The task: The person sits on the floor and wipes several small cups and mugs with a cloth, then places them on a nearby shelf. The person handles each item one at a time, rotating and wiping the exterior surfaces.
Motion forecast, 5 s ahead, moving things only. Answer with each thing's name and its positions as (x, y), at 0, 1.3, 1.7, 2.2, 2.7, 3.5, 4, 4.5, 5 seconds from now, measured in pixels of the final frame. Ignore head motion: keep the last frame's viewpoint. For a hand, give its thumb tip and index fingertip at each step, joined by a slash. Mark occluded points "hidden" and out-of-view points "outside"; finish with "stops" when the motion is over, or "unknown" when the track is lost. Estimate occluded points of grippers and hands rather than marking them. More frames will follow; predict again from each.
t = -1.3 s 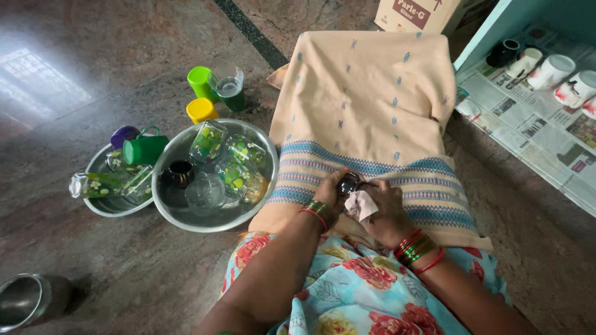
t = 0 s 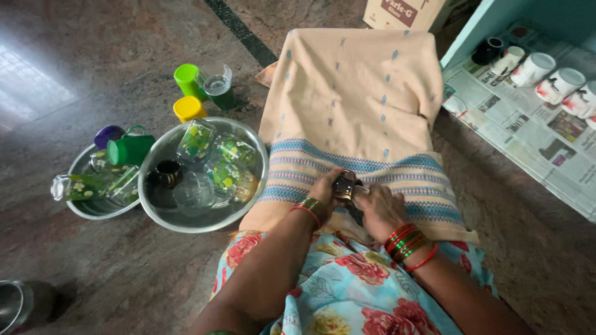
small dark brown glossy cup: (346, 186) (354, 203) (353, 190) (360, 191) (348, 188) (345, 173) (357, 175) (361, 178) (351, 175)
pale pink wiping cloth: (359, 194) (364, 193) (374, 193) (372, 193) (356, 178) (360, 186) (378, 196) (379, 199) (370, 194)
left hand: (341, 170)/(349, 174) (349, 176)/(355, 172) (340, 166)/(351, 168) (355, 179)/(361, 172) (345, 177)/(350, 166) (345, 169)/(351, 171) stops
right hand: (367, 207)/(358, 196) (360, 194)/(361, 177) (374, 175)/(375, 165) (370, 176)/(375, 165) (358, 178)/(353, 158) (367, 173)/(372, 164) (381, 174)/(385, 165) (384, 174)/(385, 168) (372, 180)/(374, 171)

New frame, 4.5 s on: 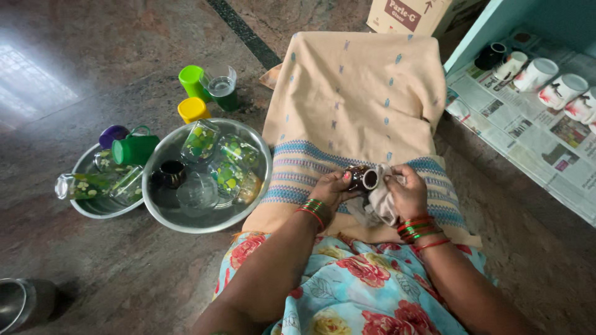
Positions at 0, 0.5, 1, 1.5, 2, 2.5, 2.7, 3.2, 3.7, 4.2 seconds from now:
small dark brown glossy cup: (362, 179) (352, 176) (355, 179) (353, 178) (352, 182) (361, 185) (364, 186) (363, 188) (368, 193) (364, 182)
pale pink wiping cloth: (380, 200) (372, 195) (374, 202) (373, 204) (359, 194) (355, 195) (382, 201) (385, 195) (386, 210) (392, 195)
left hand: (349, 174)/(356, 175) (348, 173)/(355, 173) (347, 172)/(356, 173) (348, 172)/(356, 173) (357, 185)/(356, 180) (357, 192)/(358, 183) (355, 186)/(357, 177) (365, 197)/(363, 183) (370, 212)/(367, 180) (363, 195)/(363, 171)
right hand: (385, 175)/(387, 169) (373, 181)/(375, 172) (372, 187)/(370, 179) (376, 191)/(371, 183) (372, 194)/(364, 185) (362, 193)/(355, 186) (381, 178)/(372, 175) (389, 177)/(386, 172) (386, 189)/(386, 184) (399, 175)/(402, 167)

